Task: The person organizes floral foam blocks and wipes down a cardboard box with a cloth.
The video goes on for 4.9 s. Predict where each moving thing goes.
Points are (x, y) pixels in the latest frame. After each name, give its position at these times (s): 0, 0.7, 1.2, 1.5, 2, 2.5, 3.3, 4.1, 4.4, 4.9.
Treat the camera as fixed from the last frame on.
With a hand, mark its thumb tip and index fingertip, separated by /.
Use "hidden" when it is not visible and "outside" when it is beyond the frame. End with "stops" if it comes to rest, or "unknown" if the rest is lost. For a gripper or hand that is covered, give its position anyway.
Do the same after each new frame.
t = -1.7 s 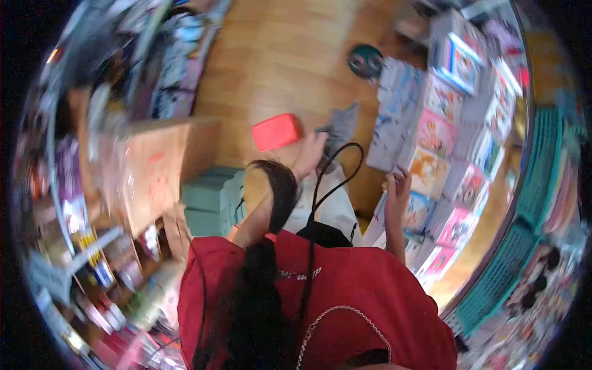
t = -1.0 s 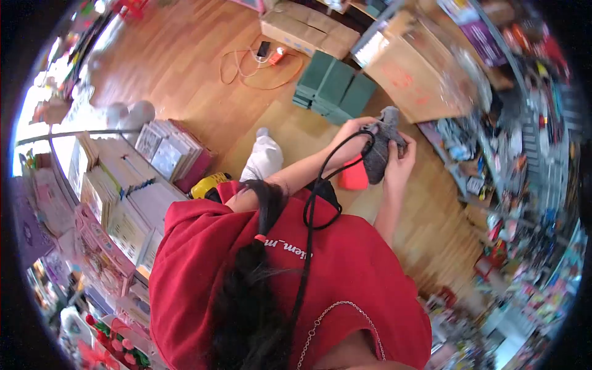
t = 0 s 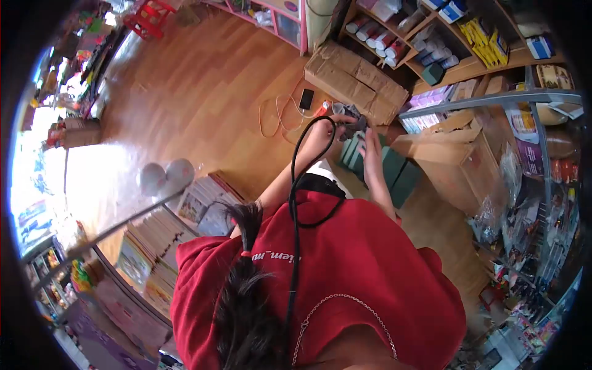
gray cleaning cloth: (355, 124) (366, 78) (365, 99) (363, 98) (373, 109) (390, 111) (381, 99) (363, 89) (375, 100) (360, 87)
left hand: (343, 131)/(352, 124) (356, 78)/(365, 78) unknown
right hand: (371, 129)/(364, 124) (381, 86)/(367, 78) (385, 104)/(374, 93) (384, 99)/(372, 89) (393, 109)/(381, 103) (397, 107)/(393, 112) (383, 101)/(393, 105) (367, 94)/(369, 88) (370, 102)/(377, 99) (355, 91)/(357, 85)

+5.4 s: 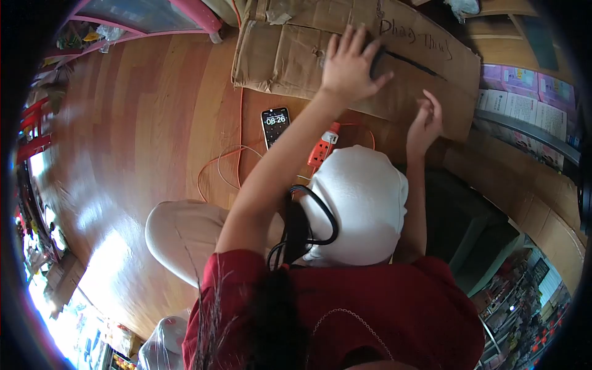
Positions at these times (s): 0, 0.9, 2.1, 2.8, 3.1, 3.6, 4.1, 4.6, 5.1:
gray cleaning cloth: (375, 61) (309, 43) (348, 25) (301, 43) (232, 64) (356, 50) (442, 95) (441, 96) (331, 2)
left hand: (386, 64)/(377, 39) (301, 56)/(307, 39) (327, 43)/(332, 24) (284, 41)/(305, 26) (227, 63)/(229, 46) (323, 51)/(311, 38) (257, 52)/(239, 36) stops
right hand: (426, 102)/(424, 91) (422, 103)/(420, 99) (422, 102)/(419, 99) (423, 103)/(420, 100) (425, 99)/(423, 92) (348, 70)/(354, 41) (444, 107)/(448, 94) (442, 112)/(446, 98) (341, 18)/(335, 3)

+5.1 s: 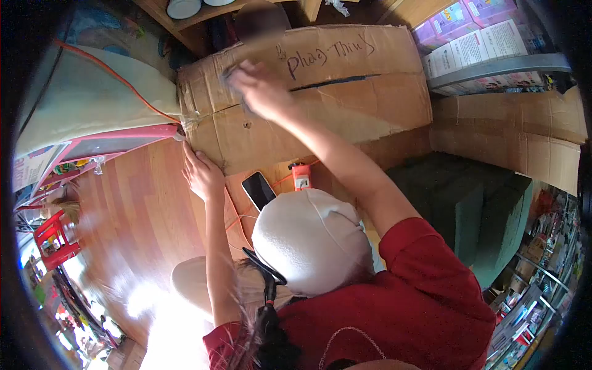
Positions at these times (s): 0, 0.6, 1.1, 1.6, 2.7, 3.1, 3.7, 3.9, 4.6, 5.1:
gray cleaning cloth: (231, 78) (282, 56) (338, 36) (277, 30) (198, 168) (179, 145) (210, 216) (189, 158) (240, 147) (367, 81)
left hand: (199, 151)/(184, 142) (200, 150)/(186, 142) (198, 150)/(184, 142) (199, 153)/(183, 145) (201, 184)/(202, 177) (193, 193)/(191, 182) (183, 198)/(179, 189) (178, 200)/(175, 192) (204, 168)/(194, 164) (206, 166)/(193, 161)
right hand: (247, 86)/(235, 76) (288, 63)/(274, 54) (335, 46)/(333, 41) (273, 36)/(271, 23) (210, 158)/(191, 165) (190, 149)/(177, 147) (222, 213)/(216, 217) (205, 152)/(187, 153) (252, 161)/(234, 156) (363, 100)/(361, 83)

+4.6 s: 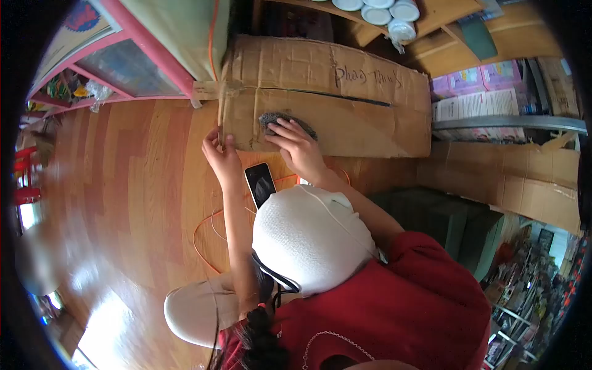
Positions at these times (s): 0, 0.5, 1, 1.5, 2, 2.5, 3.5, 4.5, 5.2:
gray cleaning cloth: (282, 125) (392, 108) (407, 115) (264, 59) (371, 93) (358, 125) hidden (312, 122) (195, 142)
left hand: (229, 136)/(218, 130) (232, 135)/(218, 126) (234, 133)/(217, 123) (236, 137)/(215, 125) (235, 136)/(214, 125) (237, 137)/(216, 125) (237, 135)/(215, 126) (306, 114)/(302, 89) (193, 152)/(183, 134)
right hand: (288, 143)/(275, 132) (387, 122)/(389, 108) (409, 124)/(410, 111) (275, 78)/(263, 63) (381, 96)/(374, 82) (353, 134)/(349, 119) (431, 139)/(436, 139) (324, 124)/(329, 98) (368, 139)/(363, 135)

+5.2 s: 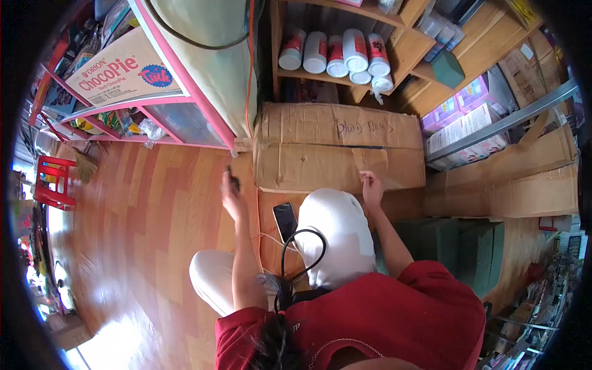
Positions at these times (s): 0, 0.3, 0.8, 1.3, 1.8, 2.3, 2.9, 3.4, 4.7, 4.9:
gray cleaning cloth: (234, 182) (223, 211) stops
left hand: (234, 186)/(228, 173) (229, 180)/(223, 172) (249, 209)/(251, 203) (215, 354)/(218, 344) outside/(185, 359) (175, 349)/(191, 341) outside outside outside outside
right hand: (366, 176)/(362, 174) (364, 177)/(361, 176) (354, 181)/(352, 180) (366, 267)/(362, 264) (476, 325)/(467, 328) outside/(453, 369) outside outside outside outside

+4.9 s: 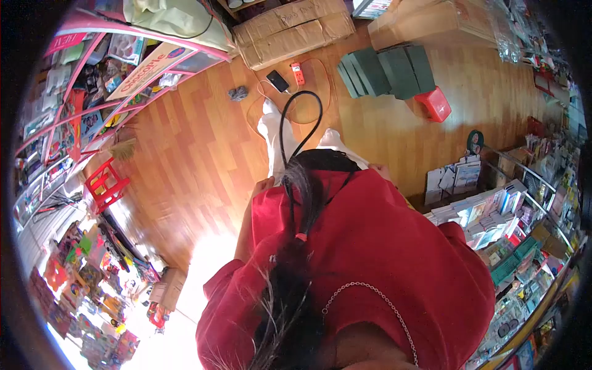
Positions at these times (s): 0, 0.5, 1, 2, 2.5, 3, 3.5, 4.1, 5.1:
green floral foam block: (400, 70) (400, 70) (400, 70) (379, 72) (371, 75) (367, 73) (342, 55) (275, 39) (267, 47)
left hand: (273, 178)/(273, 183) (230, 165)/(235, 169) (241, 136)/(239, 138) (359, 47)/(361, 52) (351, 47)/(354, 52) (345, 43)/(349, 47) (312, 30)/(318, 31) (249, 32)/(248, 34) (244, 59)/(242, 61)
right hand: (368, 165)/(367, 170) (351, 177)/(346, 182) (370, 149)/(363, 157) (384, 90)/(388, 93) (382, 92)/(386, 95) (379, 91)/(381, 92) (357, 73)/(363, 69) (296, 43)/(301, 39) (327, 51)/(333, 45)

